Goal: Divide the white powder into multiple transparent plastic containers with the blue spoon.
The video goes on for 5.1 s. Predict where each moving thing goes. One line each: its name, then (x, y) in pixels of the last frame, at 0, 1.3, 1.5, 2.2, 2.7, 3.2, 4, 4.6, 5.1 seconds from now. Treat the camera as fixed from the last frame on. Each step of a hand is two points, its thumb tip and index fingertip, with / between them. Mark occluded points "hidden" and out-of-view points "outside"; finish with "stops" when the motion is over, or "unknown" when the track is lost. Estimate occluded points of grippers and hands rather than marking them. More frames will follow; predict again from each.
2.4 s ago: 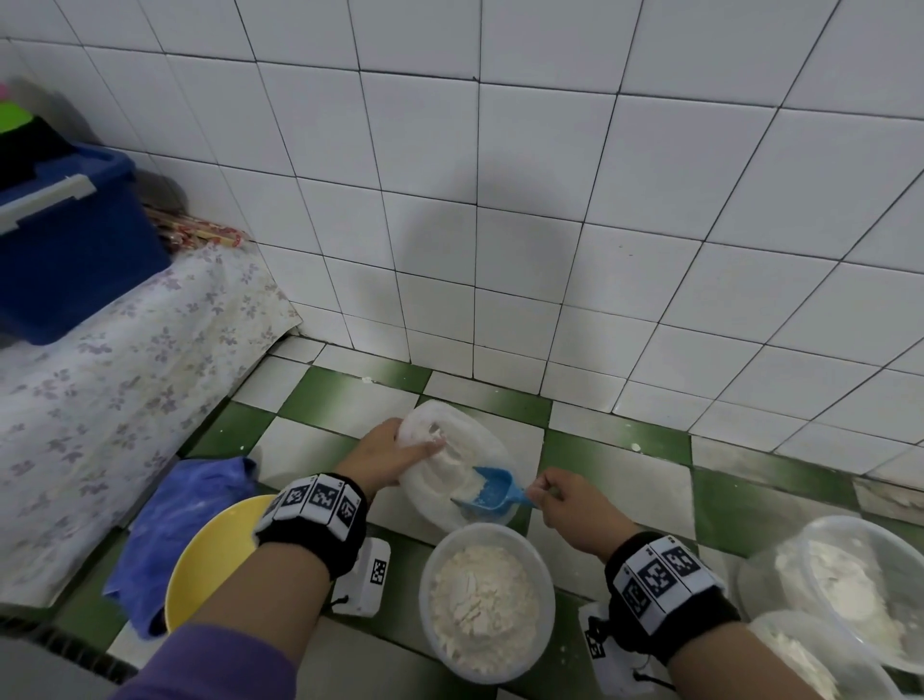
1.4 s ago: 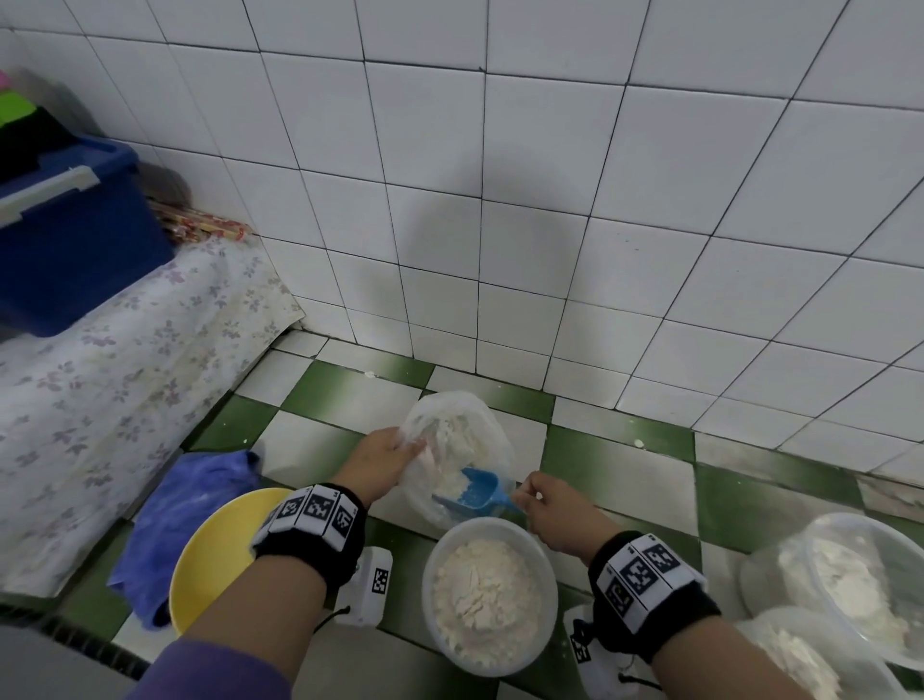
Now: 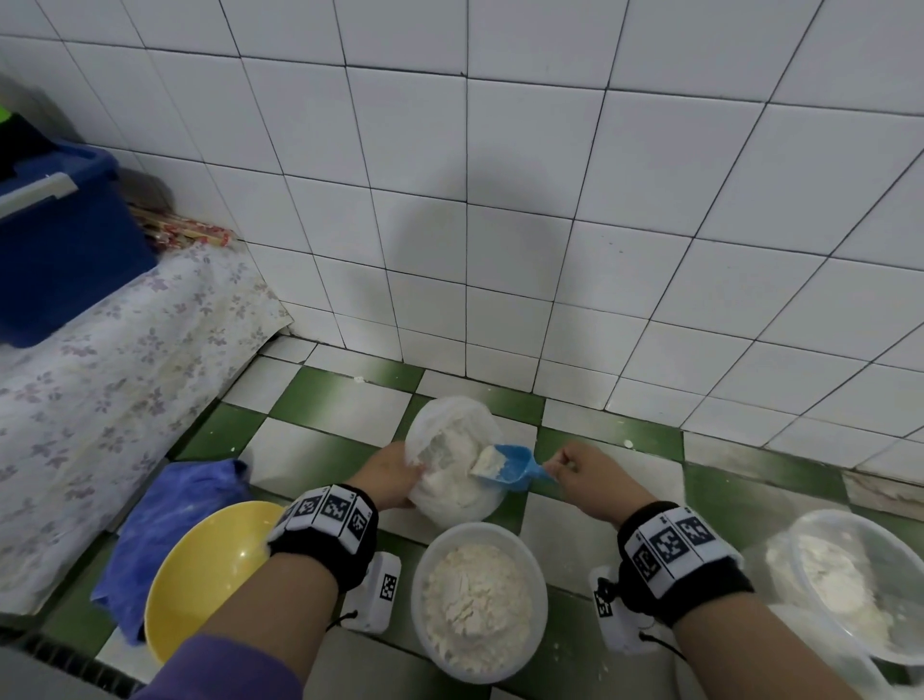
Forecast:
blue plastic scoop: (511, 466) (502, 484) (499, 492) (504, 487) (504, 488) (497, 493) (497, 487) (491, 498) (500, 496)
left hand: (433, 470)/(434, 471) (405, 451)/(397, 450) (444, 458)/(429, 463) (437, 444)/(426, 457) (429, 505)/(427, 494) (418, 478)/(404, 471) (391, 457)/(394, 457) (420, 458)/(408, 463) (419, 463)/(408, 469)
right hand: (546, 463)/(551, 480) (534, 480)/(540, 493) (533, 488)/(539, 504) (544, 487)/(541, 505) (539, 486)/(539, 500) (532, 484)/(533, 500) (529, 483)/(532, 498) (520, 495)/(524, 512) (531, 493)/(534, 509)

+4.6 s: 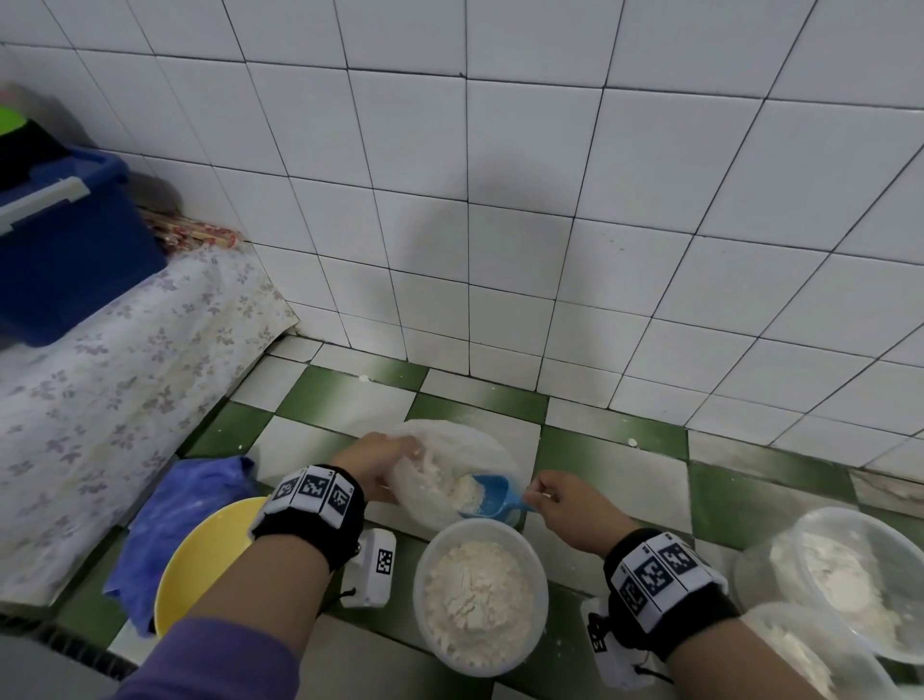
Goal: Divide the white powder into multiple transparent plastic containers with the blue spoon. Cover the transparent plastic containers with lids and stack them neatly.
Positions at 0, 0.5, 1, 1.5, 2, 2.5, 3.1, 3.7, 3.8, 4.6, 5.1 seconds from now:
blue plastic scoop: (494, 495) (502, 494) (503, 501) (507, 502) (509, 498) (506, 475) (538, 474) (528, 573) (520, 580) (459, 553) (242, 585)
plastic bag of white powder: (448, 471) (447, 469) (461, 473) (469, 470) (470, 467) (457, 457) stops
yellow bowl: (206, 560) (206, 560) (206, 560) (206, 560) (206, 560) (206, 560) (206, 560) (206, 560) (206, 560) (206, 560) (249, 574)
left hand: (423, 455)/(412, 461) (423, 460)/(411, 467) (446, 468)/(431, 482) (463, 485)/(441, 483) (461, 473)/(462, 477) (418, 451)/(415, 475) (420, 478)/(400, 485) (428, 505)/(431, 514) (437, 526)/(443, 532) (369, 541)/(381, 554) (182, 596)/(167, 582)
right hand: (522, 492)/(527, 509) (533, 490)/(536, 506) (533, 497)/(536, 514) (536, 499)/(542, 514) (539, 497)/(544, 513) (549, 477)/(546, 497) (593, 484)/(593, 511) (586, 591)/(576, 601) (585, 610)/(568, 610) (537, 618)/(513, 637) (295, 587)/(289, 614)

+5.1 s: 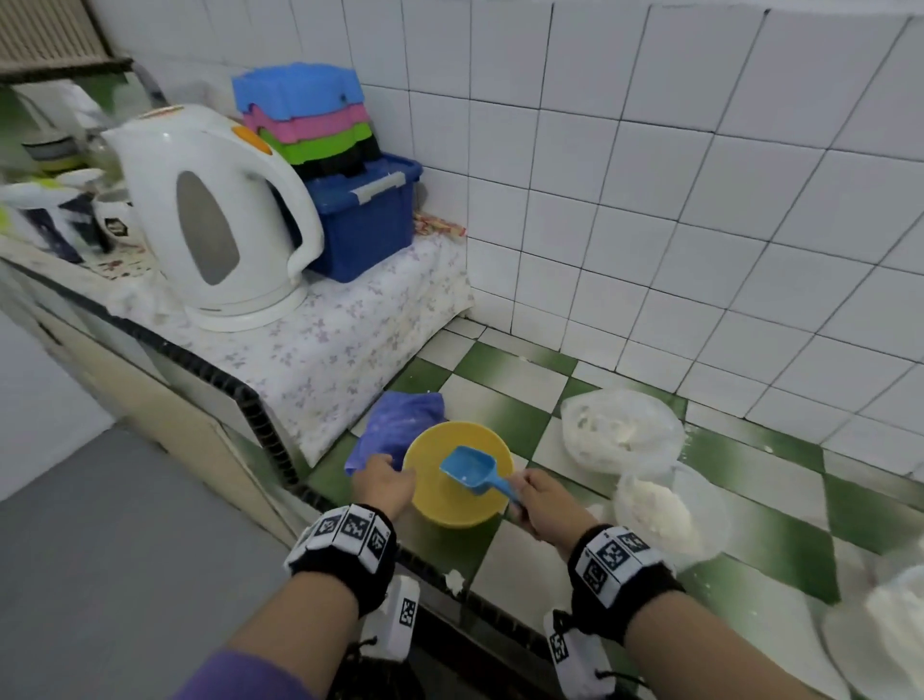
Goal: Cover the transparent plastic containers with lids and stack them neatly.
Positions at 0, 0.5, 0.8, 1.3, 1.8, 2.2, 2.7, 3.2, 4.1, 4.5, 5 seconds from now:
blue plastic scoop: (474, 469) (475, 463) (507, 418) (562, 373) stops
yellow bowl: (458, 473) (467, 456) (497, 409) (548, 368) stops
large clear container of powder: (667, 517) (667, 517) (667, 517) (667, 517) (667, 517) (658, 519) (696, 559) outside outside outside outside
left hand: (420, 473)/(395, 467) (430, 470)/(442, 482) (460, 427)/(469, 423) (532, 385)/(532, 389) (540, 402)/(530, 409) (617, 456)/(611, 471) (675, 515)/(677, 514) outside outside outside outside
right hand: (511, 480)/(505, 498) (522, 461)/(529, 446) (549, 478)/(570, 447) (558, 541)/(562, 508) (554, 532)/(560, 507) (645, 561)/(645, 587) (779, 591)/(779, 603) outside outside outside outside

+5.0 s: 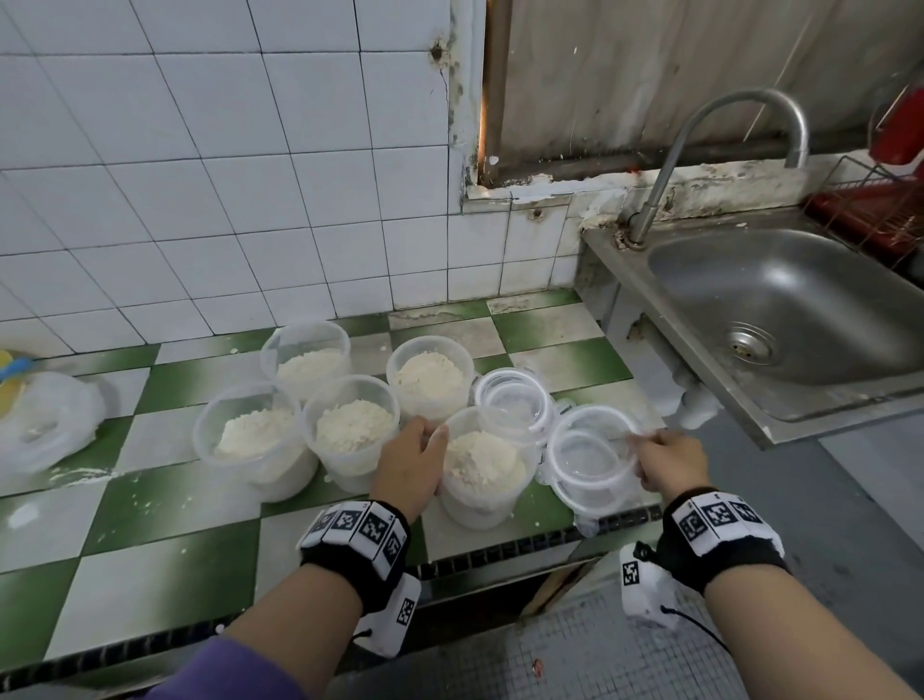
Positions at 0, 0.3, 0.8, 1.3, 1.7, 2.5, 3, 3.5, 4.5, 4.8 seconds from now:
large clear container of powder: (485, 468) (484, 467) (487, 471) (491, 470) (496, 472) (481, 485) (484, 473) (487, 475) (197, 542) (151, 513)
large clear round lid: (595, 456) (560, 380) (491, 443) (494, 449) (499, 451) (482, 470) (488, 454) (488, 456) (185, 525) (138, 494)
left hand: (441, 427)/(444, 445) (437, 425)/(441, 443) (448, 435)/(439, 436) (452, 440)/(445, 435) (460, 443)/(431, 458) (441, 435)/(443, 431) (444, 445)/(430, 486) (442, 447)/(438, 472) (142, 500)/(132, 528) (96, 463)/(99, 479)
right hand: (628, 437)/(632, 454) (599, 405)/(600, 414) (534, 492)/(520, 466) (538, 448)/(542, 438) (544, 447)/(548, 444) (525, 458)/(506, 426) (535, 467)/(530, 457) (533, 462)/(534, 475) (233, 522)/(245, 519) (176, 492)/(191, 497)

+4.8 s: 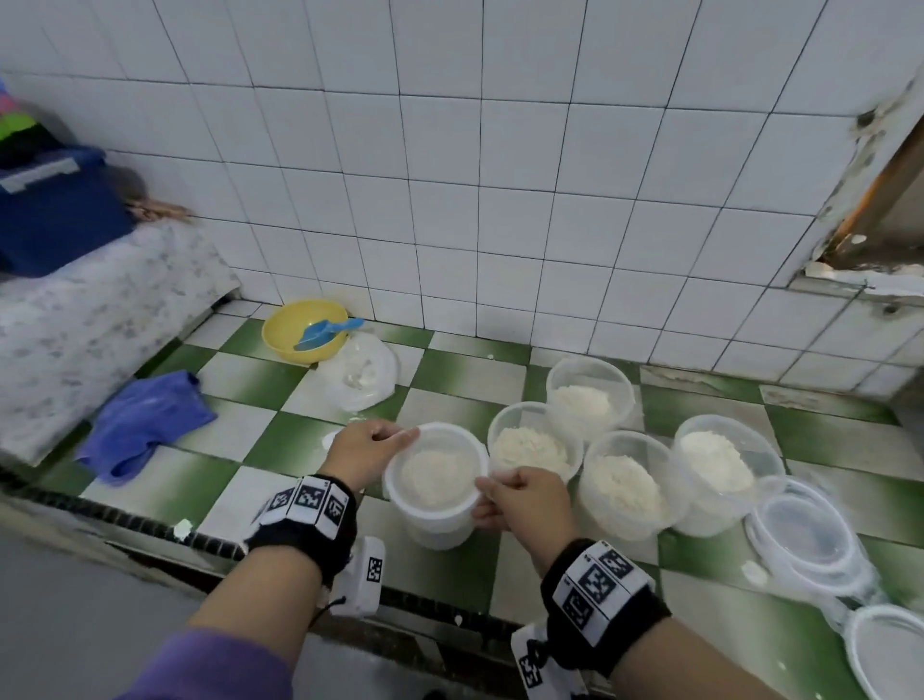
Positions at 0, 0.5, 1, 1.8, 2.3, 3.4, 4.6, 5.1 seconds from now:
large clear container of powder: (437, 488) (436, 440) stops
clear container of powder: (718, 472) (718, 472) (706, 473) (760, 567) (771, 596) (782, 601) (806, 630) (794, 620)
large clear round lid: (436, 469) (431, 418) stops
clear round lid: (889, 655) (889, 655) (889, 655) (889, 655) (889, 655) (884, 675) (827, 610) (813, 598)
left hand: (415, 430)/(411, 443) (443, 367)/(440, 370) (532, 404)/(504, 421) (752, 504)/(735, 509) (751, 538)/(739, 535) (758, 536)/(744, 542) (757, 580)/(723, 552) (753, 582)/(741, 554)
right hand: (477, 485)/(482, 494) (573, 433)/(571, 453) (754, 491)/(780, 504) (847, 582)/(830, 566) (856, 606)/(845, 594) outside outside/(862, 667) (869, 647)/(892, 629)

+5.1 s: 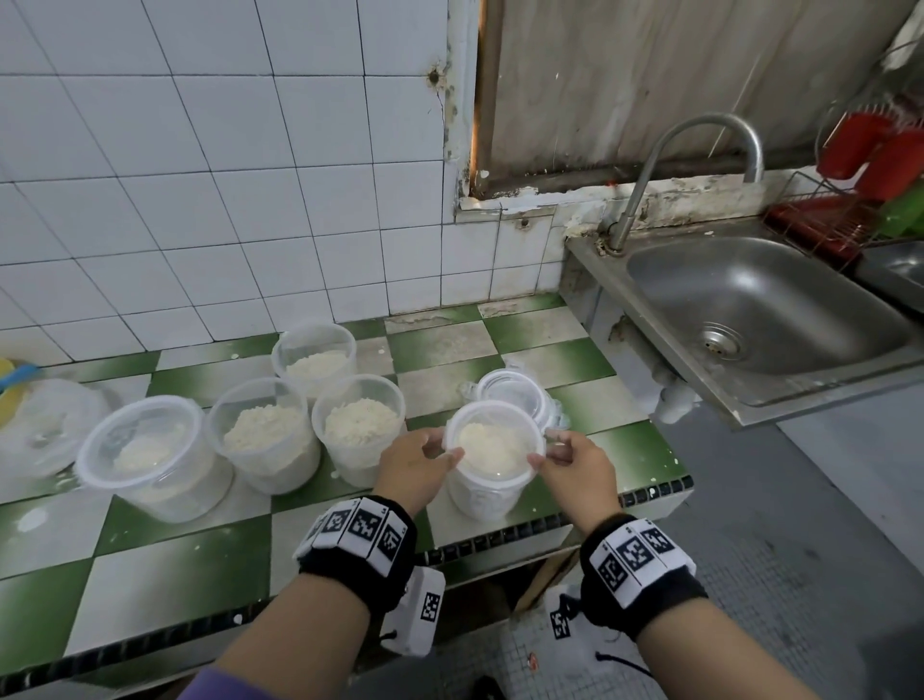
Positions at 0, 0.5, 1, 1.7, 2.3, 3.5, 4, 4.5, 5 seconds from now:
clear container of powder: (491, 465) (497, 468) (495, 465) (487, 469) (482, 405) (423, 340) stops
clear round lid: (494, 443) (500, 450) (497, 448) (489, 451) (483, 377) (422, 313) stops
small clear round lid: (510, 395) (510, 395) (510, 395) (510, 395) (510, 395) (510, 395) (512, 399) (526, 356) (416, 309)
left hand: (458, 451)/(452, 436) (454, 438)/(461, 427) (459, 439)/(445, 460) (451, 455)/(449, 470) (447, 380)/(437, 379) (461, 323)/(458, 318) (486, 410)/(476, 407) (499, 364)/(480, 365) (385, 336)/(370, 329)
right hand: (531, 458)/(544, 439) (534, 460)/(524, 408) (536, 457)/(522, 444) (529, 459)/(520, 463) (524, 384)/(519, 385) (519, 374)/(524, 370) (535, 403)/(545, 396) (552, 344)/(554, 350) (460, 308)/(458, 293)

